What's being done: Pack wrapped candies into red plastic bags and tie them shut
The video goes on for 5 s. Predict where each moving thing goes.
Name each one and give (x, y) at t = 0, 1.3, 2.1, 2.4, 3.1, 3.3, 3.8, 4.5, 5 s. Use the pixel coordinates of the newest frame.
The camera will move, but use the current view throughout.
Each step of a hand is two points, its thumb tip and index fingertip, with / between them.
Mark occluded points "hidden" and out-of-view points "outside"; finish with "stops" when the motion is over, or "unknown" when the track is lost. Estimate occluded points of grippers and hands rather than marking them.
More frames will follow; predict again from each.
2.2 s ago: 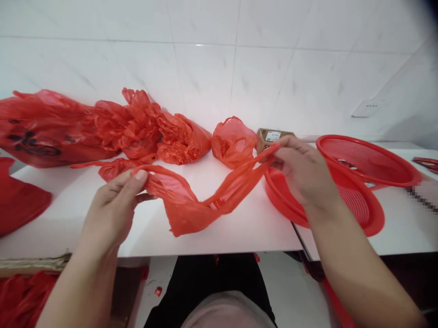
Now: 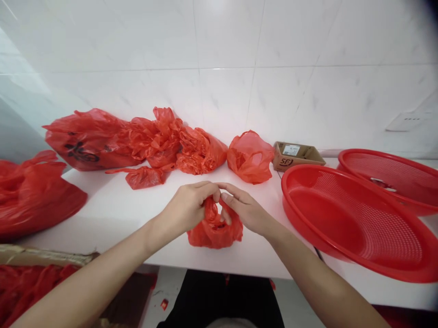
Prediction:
red plastic bag of candies: (215, 226) (218, 218) (215, 213) (215, 212) (159, 199) (141, 194) stops
red plastic bag: hidden hidden hidden hidden hidden hidden hidden (240, 173) (270, 164)
bundle of empty red plastic bags: (250, 158) (250, 158) (250, 158) (250, 158) (250, 158) (250, 158) (250, 158) (230, 156) (241, 153)
left hand: (200, 204)/(216, 207) (206, 201)/(206, 204) (191, 205)/(192, 212) (186, 200)/(188, 198) (162, 190)/(164, 188) (145, 185)/(148, 182) (211, 209)/(215, 201) (234, 184)/(228, 171) (234, 169)/(235, 162)
right hand: (221, 193)/(211, 190) (233, 198)/(237, 202) (246, 195)/(250, 202) (245, 195)/(249, 201) (246, 196)/(248, 194) (246, 196)/(248, 194) (237, 172)/(237, 169) (241, 180)/(242, 182) (301, 165)/(303, 172)

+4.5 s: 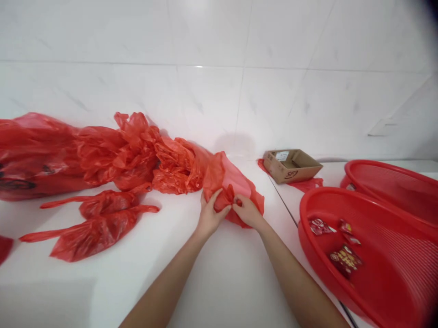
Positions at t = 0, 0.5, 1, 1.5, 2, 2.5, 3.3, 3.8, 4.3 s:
red plastic bag: (234, 193) (273, 185) (300, 212) (256, 248) (227, 291) (229, 270) outside outside outside
bundle of empty red plastic bags: (222, 178) (232, 168) (241, 161) (242, 167) stops
left hand: (228, 208)/(219, 190) (226, 186)/(227, 178) (246, 177)/(243, 171) (213, 255)/(211, 261) (248, 312)/(251, 307) (207, 279)/(206, 268) outside/(178, 325) outside (194, 310)/(195, 304)
right hand: (236, 202)/(237, 204) (325, 198)/(328, 207) (379, 230)/(375, 230) (314, 224)/(313, 233) (262, 259)/(256, 246) (271, 282)/(253, 249) outside/(292, 291) (318, 320)/(302, 280) (278, 302)/(267, 274)

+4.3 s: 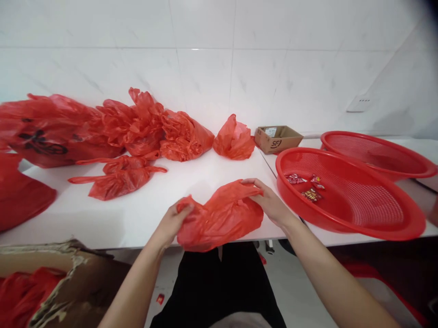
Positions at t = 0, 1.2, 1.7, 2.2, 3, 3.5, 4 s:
red plastic bag: (220, 219) (219, 198) (230, 194) (230, 189) (228, 187) (225, 186) (224, 186)
red and white candy packet: (295, 179) (295, 179) (295, 179) (291, 175) (220, 180) (218, 192) (218, 192)
small red and yellow candy: (315, 179) (315, 179) hidden hidden (231, 177) (232, 187) (232, 187)
left hand: (195, 204)/(196, 206) (184, 197)/(188, 190) (201, 164)/(205, 163) (202, 170)/(206, 169) (199, 176)/(202, 166) stops
right hand: (247, 192)/(243, 184) (238, 204)/(233, 203) (278, 150)/(270, 147) (287, 180)/(287, 177) (224, 181)/(222, 176) (255, 155)/(250, 151) unknown

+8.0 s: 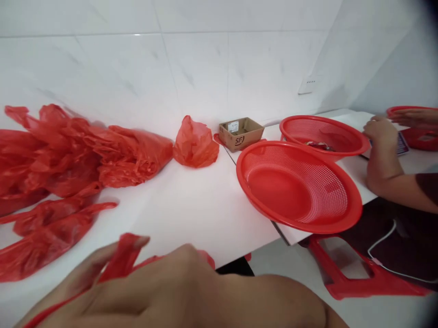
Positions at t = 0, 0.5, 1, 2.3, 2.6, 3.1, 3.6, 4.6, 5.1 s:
red plastic bag: hidden hidden (190, 240) (143, 264) (165, 246) (175, 232) (179, 223) (179, 225) (177, 227)

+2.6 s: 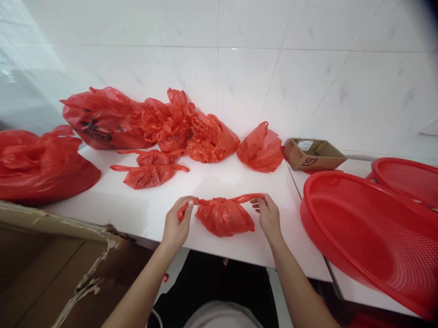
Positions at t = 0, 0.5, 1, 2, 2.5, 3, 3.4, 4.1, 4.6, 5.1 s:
red plastic bag: (224, 217) (228, 212) (228, 208) (234, 210) (226, 210) (230, 209) (233, 209) (145, 191) (142, 189) (149, 177)
left hand: (193, 204)/(199, 206) (210, 194)/(211, 198) (212, 190)/(211, 195) (208, 193)/(207, 204) (209, 193)/(209, 196) (204, 193)/(204, 201) (230, 192)/(231, 188) (149, 179)/(145, 183) (146, 179)/(152, 168) (145, 171)/(155, 163)
right hand: (259, 198)/(253, 200) (252, 195)/(249, 192) (249, 192)/(247, 189) (270, 191)/(270, 193) (248, 195)/(247, 196) (266, 194)/(263, 194) (265, 192)/(263, 190) (255, 195)/(256, 191) (253, 196)/(253, 194) (251, 195)/(252, 194)

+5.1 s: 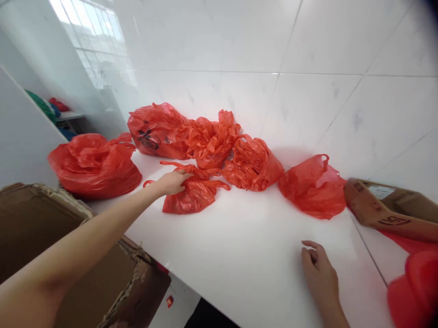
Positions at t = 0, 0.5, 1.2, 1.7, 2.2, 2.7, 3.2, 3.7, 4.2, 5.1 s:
red plastic bag of candies: (207, 184) (207, 184) (207, 184) (207, 184) (202, 192) (82, 201) (49, 264) (77, 250) (65, 248) (92, 240)
red plastic bag: (188, 198) (87, 201) (25, 258) (32, 237) (32, 237) (32, 237) (32, 237) hidden hidden hidden
small knotted red plastic bag: (195, 172) (195, 172) (195, 172) (195, 172) (195, 172) (195, 172) (195, 172) (195, 172) (195, 172) (179, 176)
left hand: (183, 188)/(193, 179) (89, 180)/(100, 179) (53, 245)/(52, 241) (11, 206)/outside (194, 188)/(194, 180) (65, 190)/(71, 191) (67, 247)/(57, 253) (78, 238)/(74, 236) (63, 217)/(60, 216) (174, 170)/(170, 168)
right hand: (304, 250)/(303, 246) (287, 249)/(288, 243) (143, 270)/(143, 242) (138, 274)/(138, 246) (132, 279)/(135, 248) (140, 271)/(137, 251) (140, 271)/(135, 254) unknown

